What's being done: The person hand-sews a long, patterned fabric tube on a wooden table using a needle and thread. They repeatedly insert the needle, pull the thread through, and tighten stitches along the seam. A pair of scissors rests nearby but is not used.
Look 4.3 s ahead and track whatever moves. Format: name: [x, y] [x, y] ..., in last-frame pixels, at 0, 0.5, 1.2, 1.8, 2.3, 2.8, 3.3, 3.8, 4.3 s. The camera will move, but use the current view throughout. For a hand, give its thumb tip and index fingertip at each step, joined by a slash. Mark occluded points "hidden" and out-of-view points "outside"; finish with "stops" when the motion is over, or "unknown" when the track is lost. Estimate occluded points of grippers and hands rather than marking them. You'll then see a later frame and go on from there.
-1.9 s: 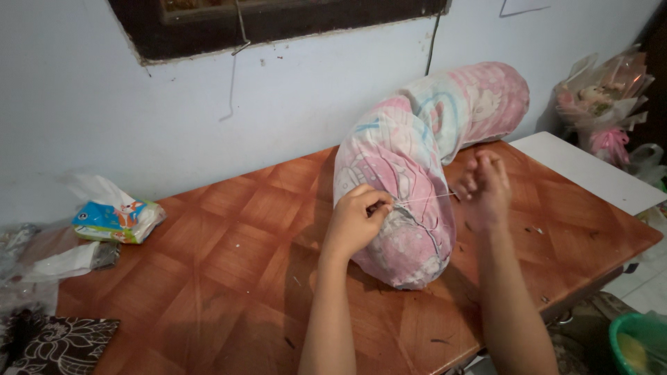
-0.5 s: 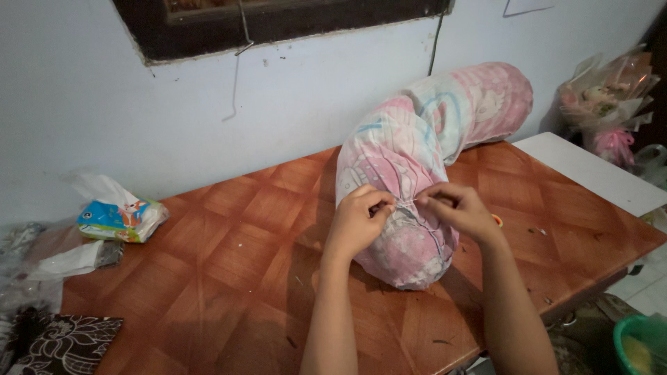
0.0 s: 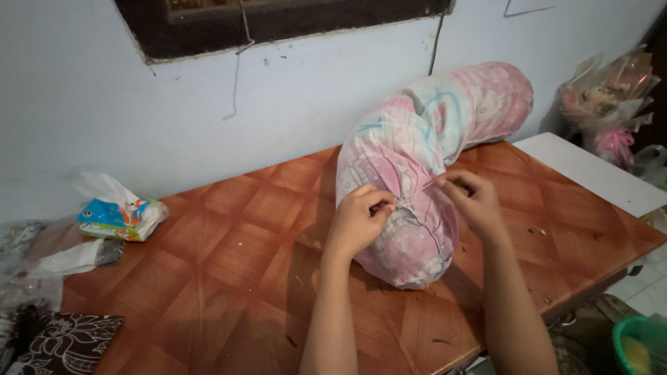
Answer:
sewing needle with white thread: [436, 179] [470, 165] [419, 188] [431, 180] [458, 167] [475, 166] [471, 162] [415, 192] [421, 188]
right hand: [441, 184]/[438, 181] [477, 167]/[475, 166] [431, 196]/[425, 188] [439, 186]/[434, 180] [464, 170]/[463, 166] [480, 167]/[479, 165] [479, 164]/[476, 160] [423, 205]/[420, 194] [429, 195]/[428, 190]

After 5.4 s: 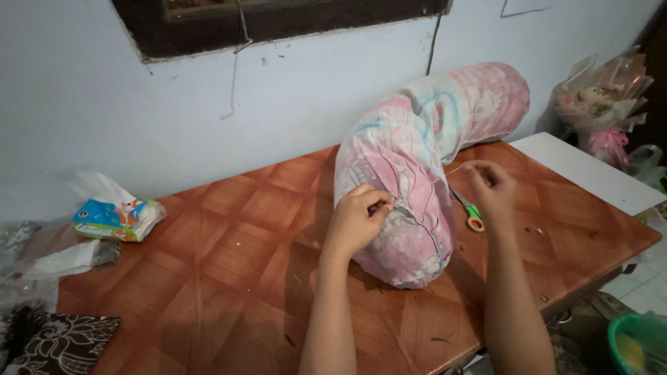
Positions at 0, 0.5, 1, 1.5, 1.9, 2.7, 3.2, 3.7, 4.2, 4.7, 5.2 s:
sewing needle with white thread: [462, 166] [477, 163] [484, 167] [488, 165] [490, 161] [485, 163] [470, 169] [480, 175] [473, 155] [415, 181] [413, 181]
left hand: [391, 206]/[391, 201] [390, 206]/[391, 201] [391, 206]/[391, 202] [391, 210]/[390, 205] [391, 211]/[389, 204] [393, 211]/[393, 201] [390, 212]/[387, 205] [381, 222]/[381, 205] [379, 217]/[380, 207] [385, 210]/[381, 204] [379, 216]/[379, 208]
right hand: [467, 167]/[467, 165] [483, 165]/[482, 165] [488, 169]/[493, 175] [494, 166]/[500, 172] [498, 162]/[500, 167] [490, 164]/[490, 171] [476, 173]/[477, 173] [493, 178]/[489, 171] [485, 158]/[487, 157] [417, 192]/[423, 183] [415, 194]/[420, 181]

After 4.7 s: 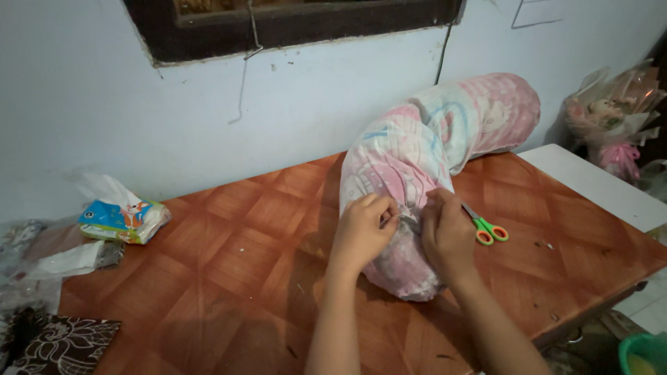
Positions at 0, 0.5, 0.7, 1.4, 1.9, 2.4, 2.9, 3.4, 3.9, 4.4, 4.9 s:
sewing needle with white thread: [427, 192] [425, 191] [431, 191] [447, 192] [455, 187] [456, 185] [458, 184] [463, 185] [464, 185] [459, 187] [459, 188]
left hand: [396, 219]/[392, 214] [390, 225]/[389, 217] [378, 222]/[383, 213] [389, 227]/[387, 219] [390, 220]/[396, 215] [392, 229]/[389, 217] [389, 221]/[395, 218] [396, 230]/[399, 221] [408, 229]/[400, 221] [399, 224]/[395, 225] [398, 223]/[399, 214]
right hand: [429, 203]/[435, 193] [427, 204]/[433, 191] [435, 202]/[440, 192] [450, 200]/[457, 194] [459, 196]/[465, 187] [459, 195]/[468, 187] [465, 197]/[472, 185] [471, 194]/[477, 186] [473, 194]/[478, 188] [467, 195]/[474, 187] [465, 198]/[471, 188]

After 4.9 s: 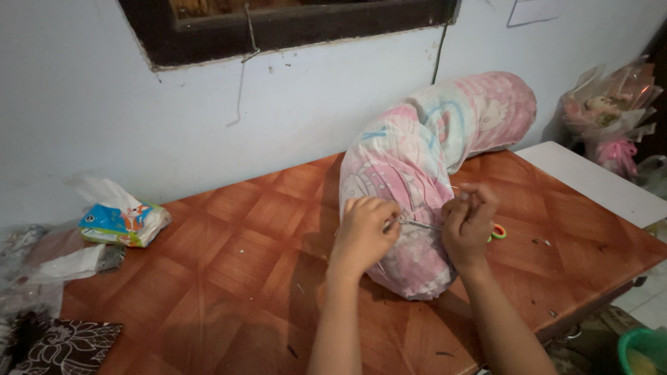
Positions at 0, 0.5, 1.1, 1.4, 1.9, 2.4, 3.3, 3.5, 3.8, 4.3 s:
sewing needle with white thread: [456, 187] [457, 188] [429, 193] [413, 209] [409, 211] [408, 211] stops
right hand: [463, 197]/[469, 187] [465, 194]/[471, 188] [440, 202]/[438, 194] [428, 210]/[427, 206] [423, 211]/[422, 207] [423, 211]/[419, 207] [419, 214]/[414, 210] stops

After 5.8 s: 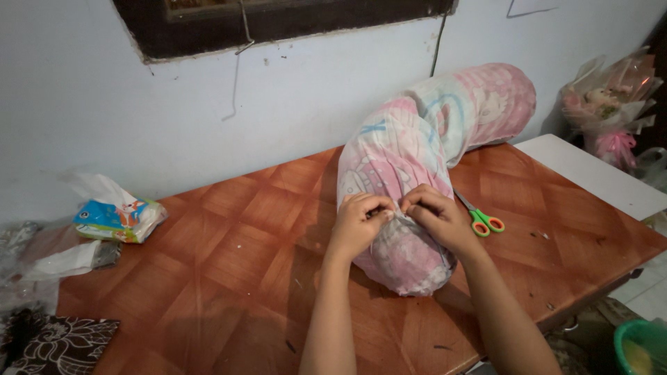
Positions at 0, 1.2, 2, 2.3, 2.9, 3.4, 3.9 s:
right hand: [411, 211]/[406, 212] [412, 213]/[406, 214] [408, 210]/[404, 202] [408, 213]/[405, 204] [408, 210]/[405, 202] [403, 225]/[405, 208] [405, 216]/[408, 203]

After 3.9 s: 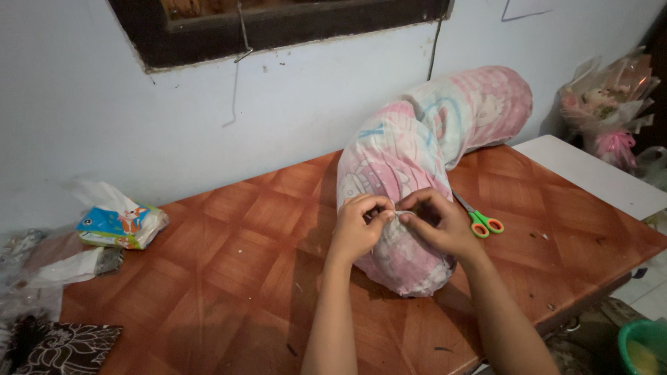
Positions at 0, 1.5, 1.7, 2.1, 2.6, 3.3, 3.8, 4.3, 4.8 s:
sewing needle with white thread: [398, 213] [401, 200] [416, 196] [419, 197] [438, 188] [452, 184] [450, 184] [437, 192] [443, 184]
right hand: [404, 219]/[407, 206] [409, 219]/[407, 213] [422, 212]/[419, 208] [427, 208]/[424, 203] [447, 196]/[446, 192] [465, 187]/[461, 185] [455, 189]/[457, 187] [443, 199]/[439, 196] [452, 181]/[445, 183]

